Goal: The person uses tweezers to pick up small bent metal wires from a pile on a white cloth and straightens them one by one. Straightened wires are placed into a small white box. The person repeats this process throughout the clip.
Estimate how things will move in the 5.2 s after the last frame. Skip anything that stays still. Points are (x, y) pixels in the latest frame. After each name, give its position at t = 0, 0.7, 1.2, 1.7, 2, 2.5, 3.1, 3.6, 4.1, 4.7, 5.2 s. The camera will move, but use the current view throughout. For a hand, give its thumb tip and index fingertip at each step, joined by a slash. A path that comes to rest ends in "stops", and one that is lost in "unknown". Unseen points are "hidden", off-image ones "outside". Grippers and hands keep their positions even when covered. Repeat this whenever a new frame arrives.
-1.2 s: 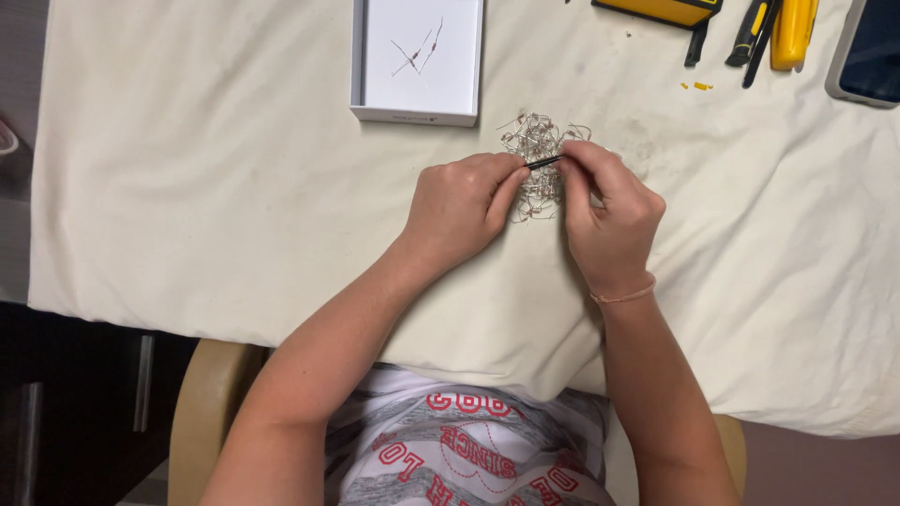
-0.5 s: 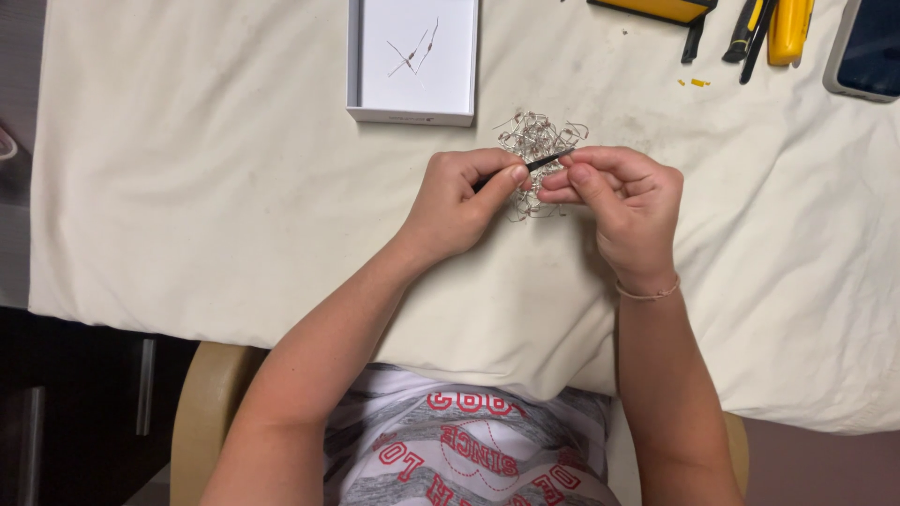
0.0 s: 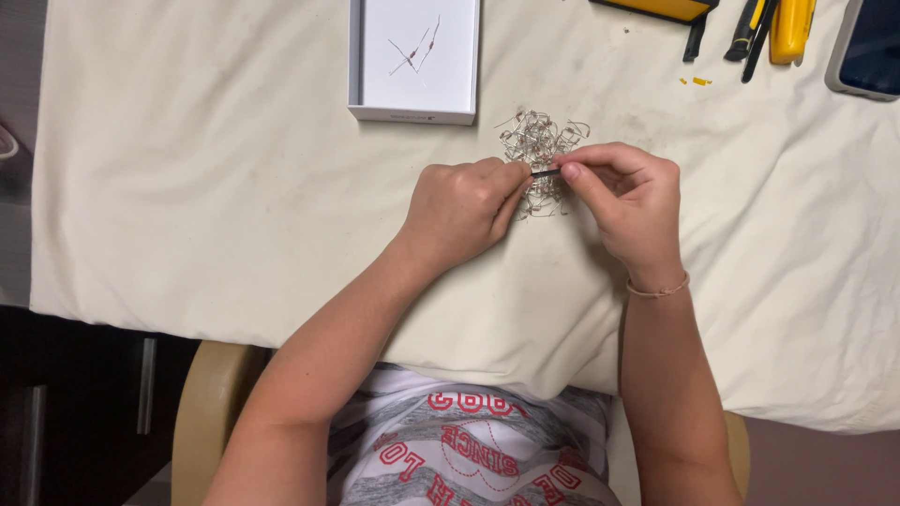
black tweezers: (537, 174) (395, 58) (378, 48) (531, 155) (537, 166) stops
thin wire with small diode: (561, 167) (413, 31) (391, 69) stops
thin wire with small diode: hidden hidden (578, 167) (596, 158) (593, 150) (576, 152) (578, 147) (577, 155) (574, 154) stops
left hand: (522, 181)/(522, 178) (373, 75)/(382, 85) (367, 69)/(366, 42) (518, 168)/(527, 148) (524, 176)/(536, 155) (525, 173)/(536, 159) (518, 165)/(531, 161) (523, 171)/(539, 172) (520, 170)/(533, 177) stops
right hand: (565, 164)/(564, 156) (599, 139)/(601, 123) (587, 158)/(588, 166) (605, 147)/(610, 148) (610, 142)/(615, 139) (594, 148)/(592, 149) (590, 152)/(584, 153) (588, 153)/(586, 156) (584, 155)/(580, 157) (560, 154)/(570, 151) (559, 162)/(557, 167)

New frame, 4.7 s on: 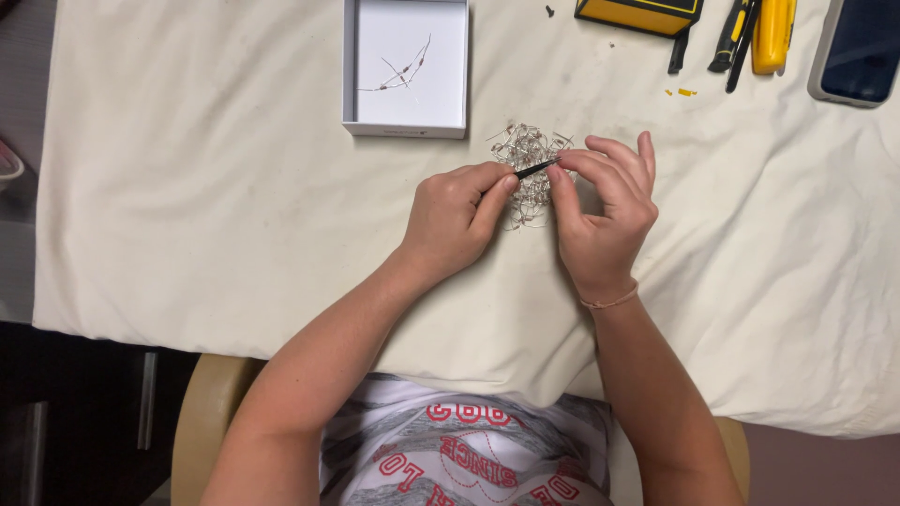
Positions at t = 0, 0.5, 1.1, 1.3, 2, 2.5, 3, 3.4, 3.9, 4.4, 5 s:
black tweezers: (526, 171) (527, 174) (529, 179) (530, 181) (534, 189) (531, 187) (531, 187) (531, 181) (522, 170) (376, 83) (474, 131)
thin wire with small diode: (555, 160) (558, 164) (556, 172) (554, 173) (564, 184) (561, 179) (566, 172) (562, 170) (555, 158) (390, 62) (402, 88)
left hand: (507, 176)/(518, 183) (509, 179)/(520, 182) (516, 187)/(521, 185) (517, 188)/(519, 186) (518, 195)/(521, 194) (518, 193)/(522, 193) (515, 195)/(520, 193) (516, 187)/(524, 187) (505, 174)/(517, 185) (359, 105)/(366, 130) (459, 146)/(466, 119)
right hand: (551, 163)/(560, 160) (550, 171)/(548, 176) (560, 166)/(554, 153) (561, 167)/(558, 155) (564, 176)/(558, 176) (564, 176)/(571, 169) (567, 175)/(543, 165) (565, 173)/(549, 148) (557, 182)/(547, 165) (592, 166)/(594, 159) (597, 174)/(593, 174)

